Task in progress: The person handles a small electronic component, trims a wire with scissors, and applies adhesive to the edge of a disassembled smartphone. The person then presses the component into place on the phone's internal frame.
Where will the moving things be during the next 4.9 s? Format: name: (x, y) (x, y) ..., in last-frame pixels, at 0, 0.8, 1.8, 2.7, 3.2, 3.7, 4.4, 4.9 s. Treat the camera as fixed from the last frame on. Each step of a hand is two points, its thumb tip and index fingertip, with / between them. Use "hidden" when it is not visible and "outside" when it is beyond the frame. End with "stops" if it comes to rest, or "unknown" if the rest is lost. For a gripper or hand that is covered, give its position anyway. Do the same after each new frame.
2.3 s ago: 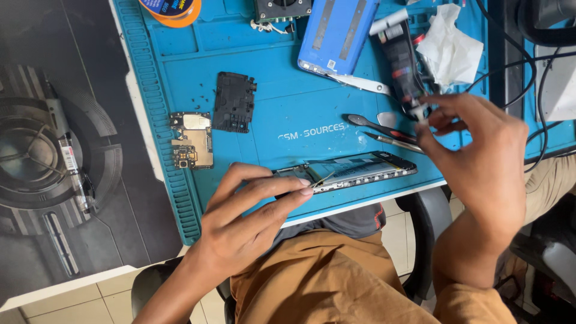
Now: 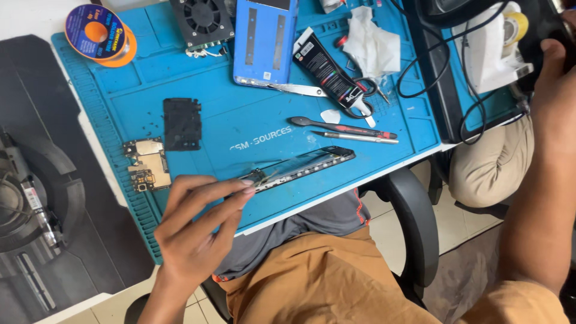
black smartphone: (549, 31) (542, 46) outside (561, 59) (562, 55) (548, 54) (538, 56) (551, 58)
right hand: (561, 48)/(563, 37) (568, 61)/(570, 47) outside/(575, 72) outside/(565, 76) (573, 84)/(561, 80) (572, 81)/(565, 75) (561, 77)/(563, 64) (545, 114)/(557, 95)

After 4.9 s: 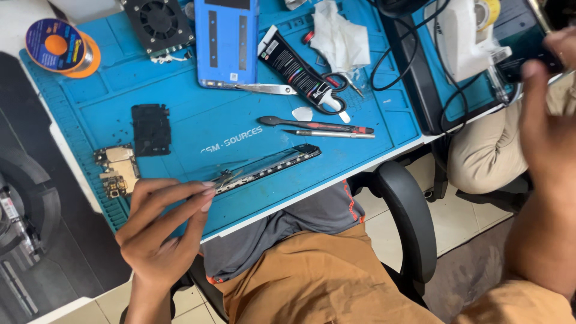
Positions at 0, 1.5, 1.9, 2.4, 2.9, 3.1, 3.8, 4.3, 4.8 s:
disassembled smartphone frame: (259, 169) (238, 176) (237, 176) (237, 177) (239, 177) (237, 177) (228, 175) stops
left hand: (210, 200)/(207, 190) (223, 221)/(212, 197) (222, 220)/(208, 196) (222, 219)/(210, 196) (221, 214)/(208, 194) (220, 215)/(207, 194) (216, 214)/(202, 191) stops
right hand: (524, 95)/(533, 73) (266, 200)/(250, 182) (270, 207)/(252, 181) (275, 212)/(253, 183) (286, 216)/(261, 186) (282, 219)/(255, 186) (264, 226)/(232, 188) (262, 229)/(231, 190) (255, 235)/(224, 191)

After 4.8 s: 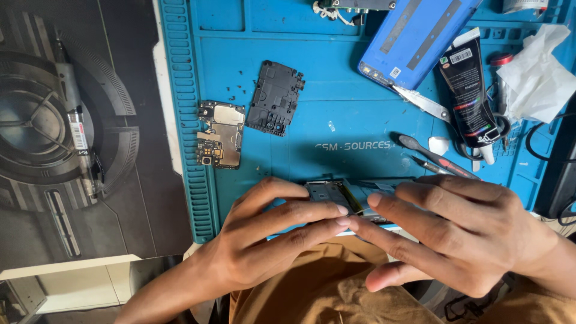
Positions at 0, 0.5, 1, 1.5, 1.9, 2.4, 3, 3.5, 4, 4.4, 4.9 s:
disassembled smartphone frame: (369, 198) (372, 199) (374, 199) (356, 199) (367, 151) (330, 80) (357, 65) (352, 60) (334, 182) (371, 190) (372, 192)
left hand: (337, 242)/(343, 217) (332, 240)/(343, 217) (329, 239)/(341, 216) (319, 227)/(335, 218) (306, 216)/(315, 215) (291, 164)/(300, 154) (301, 167)/(307, 155) (291, 156)/(296, 146) (311, 188)/(319, 178) (306, 207)/(324, 182) (324, 218)/(337, 203)
right hand: (377, 286)/(362, 222) (379, 288)/(365, 223) (378, 291)/(366, 222) (383, 267)/(365, 209) (384, 178)/(367, 131) (375, 96)/(360, 42) (397, 78)/(393, 23) (399, 65)/(395, 23) unknown

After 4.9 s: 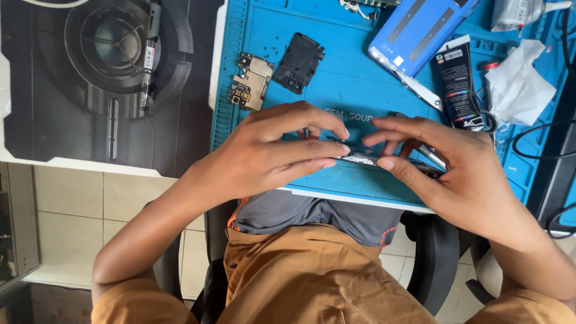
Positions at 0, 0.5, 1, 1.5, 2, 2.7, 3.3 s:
left hand: (334, 168)/(345, 150) (329, 163)/(345, 159) (329, 162)/(343, 157) (327, 166)/(339, 157) (325, 167)/(335, 158) (353, 172)/(344, 156) (350, 171)/(339, 159)
right hand: (384, 163)/(380, 122) (383, 165)/(382, 127) (380, 171)/(385, 139) (378, 168)/(384, 139) (382, 171)/(376, 137) (381, 174)/(378, 132) (373, 167)/(387, 139)

